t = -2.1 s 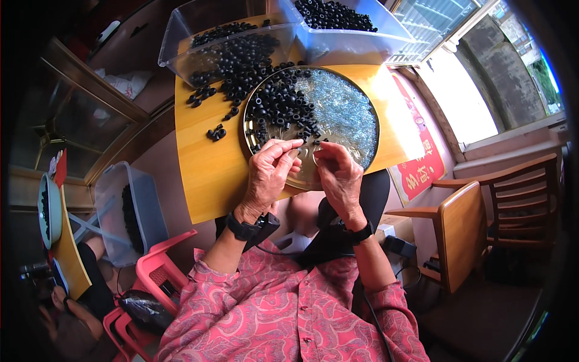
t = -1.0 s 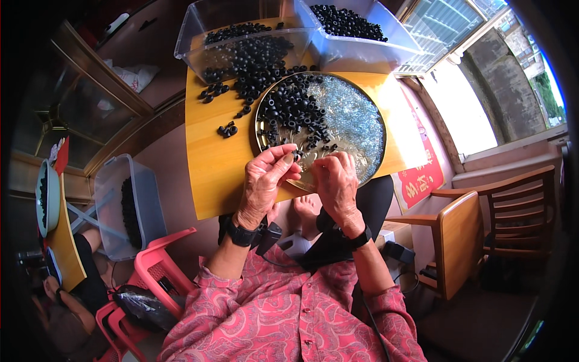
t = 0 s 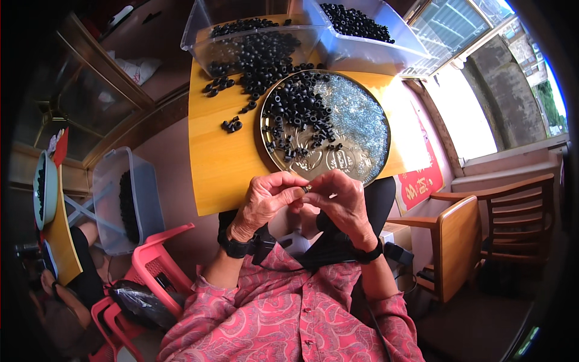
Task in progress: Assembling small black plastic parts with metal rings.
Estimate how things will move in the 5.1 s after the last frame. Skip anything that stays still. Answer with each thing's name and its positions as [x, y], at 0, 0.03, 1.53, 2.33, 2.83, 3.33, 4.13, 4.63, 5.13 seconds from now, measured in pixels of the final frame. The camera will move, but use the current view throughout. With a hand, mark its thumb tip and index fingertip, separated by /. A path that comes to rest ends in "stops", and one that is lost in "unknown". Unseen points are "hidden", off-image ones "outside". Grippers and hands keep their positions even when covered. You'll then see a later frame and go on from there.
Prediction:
small metal ring: hidden hidden [314, 170] [315, 185] [316, 186] [314, 180] [309, 178] [311, 182] [308, 185]
left hand: [301, 189]/[307, 183] [300, 192]/[306, 187] [285, 180]/[297, 174] [298, 186]/[309, 181] [296, 183]/[309, 179] [300, 186]/[310, 180] [295, 182]/[304, 173] [290, 182]/[304, 175] [290, 184]/[302, 177]
right hand: [305, 196]/[315, 186] [304, 198]/[315, 187] [319, 174]/[319, 167] [319, 192]/[319, 179] [320, 192]/[320, 179] [317, 190]/[317, 173] [312, 192]/[313, 171] [312, 190]/[315, 179] [312, 194]/[313, 183]

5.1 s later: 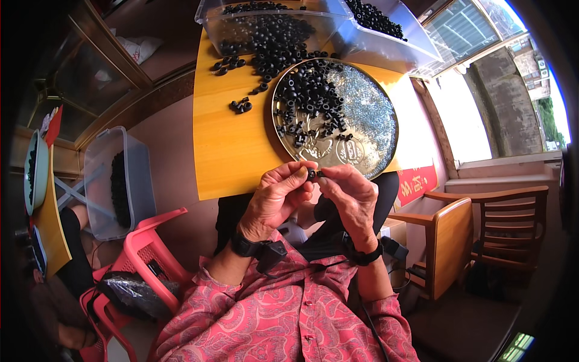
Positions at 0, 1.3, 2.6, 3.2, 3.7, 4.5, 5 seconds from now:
small black plastic part: [311, 174] [311, 174] [311, 181] [315, 179] [319, 176] [318, 192] [319, 188]
left hand: [299, 171]/[312, 165] [300, 171]/[311, 164] [304, 180]/[306, 175] [311, 171]/[315, 168] [313, 171]/[316, 169] [316, 182]/[314, 167] [312, 180]/[311, 173]
right hand: [322, 183]/[324, 172] [318, 182]/[321, 176] [318, 188]/[322, 182] [319, 180]/[325, 176] [323, 185]/[330, 178] [318, 204]/[316, 182] [317, 201]/[321, 178]

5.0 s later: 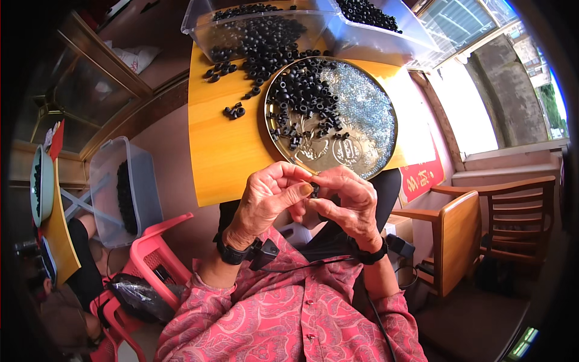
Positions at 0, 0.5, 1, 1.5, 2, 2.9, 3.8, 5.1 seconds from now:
left hand: [306, 182]/[306, 175] [306, 185]/[312, 176] [301, 183]/[307, 176] [301, 180]/[305, 177] [302, 183]/[306, 182] [304, 190]/[305, 174] [309, 213]/[312, 180] [303, 200]/[312, 191]
right hand: [313, 203]/[315, 180] [312, 202]/[317, 184] [316, 199]/[321, 191] [317, 196]/[320, 190] [313, 202]/[319, 195] [309, 209]/[305, 185] [306, 206]/[311, 187] [304, 214]/[317, 204]

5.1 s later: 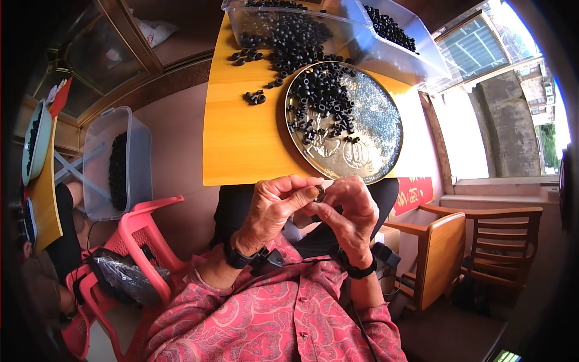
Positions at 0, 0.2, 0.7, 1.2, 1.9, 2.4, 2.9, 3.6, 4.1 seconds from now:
small black plastic part: [319, 193] [317, 190] [316, 188] [314, 190] [314, 199] [313, 200] [315, 197] [325, 190] [328, 183]
left hand: [313, 192]/[321, 185] [309, 187]/[316, 182] [307, 188]/[314, 179] [308, 190]/[312, 182] [309, 197]/[314, 191] [308, 194]/[305, 180] [313, 221]/[320, 183] [317, 214]/[322, 176] [320, 172]/[326, 168]
right hand: [313, 205]/[327, 197] [314, 205]/[326, 200] [320, 203]/[325, 194] [317, 203]/[326, 197] [316, 210]/[320, 189] [311, 214]/[310, 191] [313, 209]/[318, 190] [321, 203]/[330, 178] [327, 191]/[336, 161]

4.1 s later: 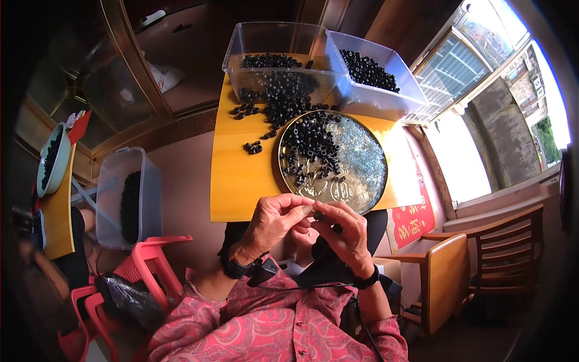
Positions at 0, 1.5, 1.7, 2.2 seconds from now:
left hand: [308, 205]/[314, 202] [219, 197]/[266, 210] outside unknown
right hand: [317, 223]/[321, 195] [332, 202]/[335, 188] stops

